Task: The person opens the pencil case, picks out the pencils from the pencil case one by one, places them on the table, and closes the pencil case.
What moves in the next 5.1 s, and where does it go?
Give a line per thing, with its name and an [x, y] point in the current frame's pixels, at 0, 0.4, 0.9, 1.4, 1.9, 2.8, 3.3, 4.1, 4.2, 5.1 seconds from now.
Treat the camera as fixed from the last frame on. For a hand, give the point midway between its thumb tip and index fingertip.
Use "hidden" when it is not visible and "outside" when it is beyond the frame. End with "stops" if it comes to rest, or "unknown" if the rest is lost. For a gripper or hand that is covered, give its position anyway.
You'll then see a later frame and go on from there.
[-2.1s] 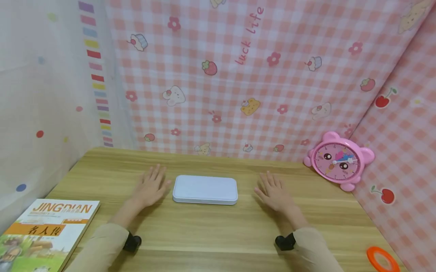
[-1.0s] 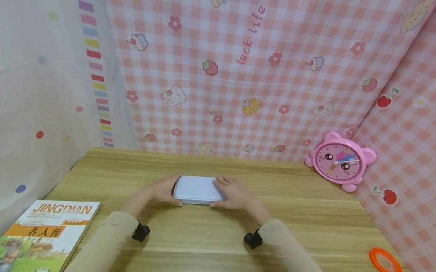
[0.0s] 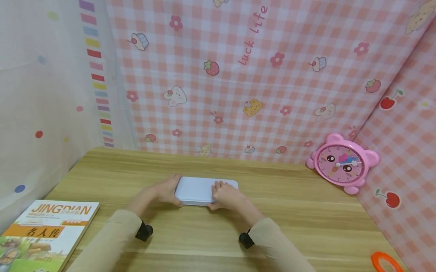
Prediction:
white pencil case: [206, 191] [207, 191] [206, 191] [207, 191] [207, 191] [207, 187] stops
left hand: [184, 188] [184, 188] [184, 187] [184, 188] [186, 185] [184, 164] [186, 167] [185, 177] stops
right hand: [212, 195] [211, 194] [225, 189] [227, 189] [228, 181] [233, 170] [237, 166] [236, 165] [236, 167] [232, 175]

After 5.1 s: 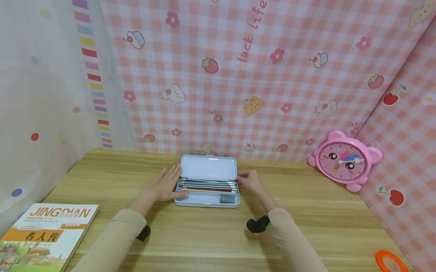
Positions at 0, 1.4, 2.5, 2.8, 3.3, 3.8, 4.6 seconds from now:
green striped pencil: [208, 181] [207, 180] [218, 178] [230, 177] [249, 175] [268, 175] [263, 175]
right hand: [233, 174] [226, 181] [240, 176] [250, 175] [264, 173] [282, 175] [277, 175]

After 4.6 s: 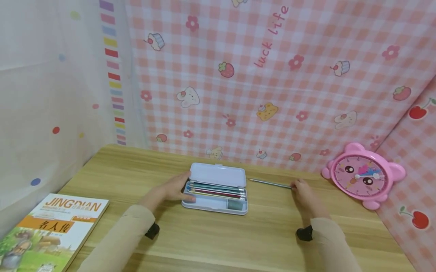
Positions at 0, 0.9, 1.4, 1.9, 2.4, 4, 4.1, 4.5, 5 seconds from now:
green striped pencil: [217, 187] [217, 187] [217, 187] [216, 187] [221, 184] [274, 186] stops
right hand: [287, 185] [269, 181] [240, 184] [233, 187] [242, 183] [288, 188] unknown

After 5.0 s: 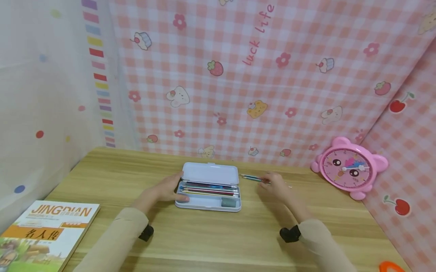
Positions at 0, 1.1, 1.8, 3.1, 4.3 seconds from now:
green striped pencil: [210, 188] [209, 186] [230, 182] [267, 187] [269, 187]
right hand: [256, 179] [228, 187] [249, 181] [282, 187] [242, 180]

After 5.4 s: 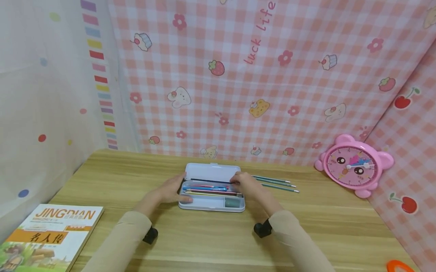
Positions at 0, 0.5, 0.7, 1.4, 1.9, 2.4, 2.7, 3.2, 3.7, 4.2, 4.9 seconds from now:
dark blue pencil: [214, 181] [225, 180] [236, 179] [272, 188] stops
red pencil: [213, 192] [213, 192] [213, 192] [213, 192] [213, 192] [213, 192] [213, 192] [213, 192] [213, 192] [213, 192] [235, 177]
right hand: [229, 182] [244, 179] [254, 179] [287, 190] [287, 190] [284, 189] [261, 185] [235, 186] [227, 190] [227, 189] [250, 180]

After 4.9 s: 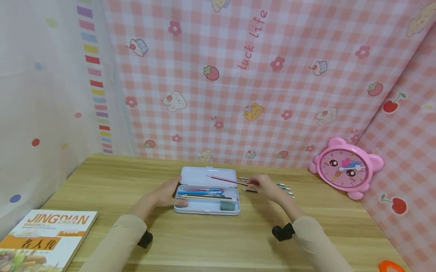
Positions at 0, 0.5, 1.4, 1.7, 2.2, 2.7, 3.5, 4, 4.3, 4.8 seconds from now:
red pencil: [230, 181] [260, 187] [264, 194] stops
yellow pencil: [206, 197] [206, 197] [206, 197] [206, 197] [206, 197] [206, 197] [211, 192] [233, 188] [254, 193] [266, 199]
right hand: [245, 183] [271, 188] [275, 195] [269, 190] [240, 190] [222, 196] [228, 191] [250, 189] [270, 193] [283, 200]

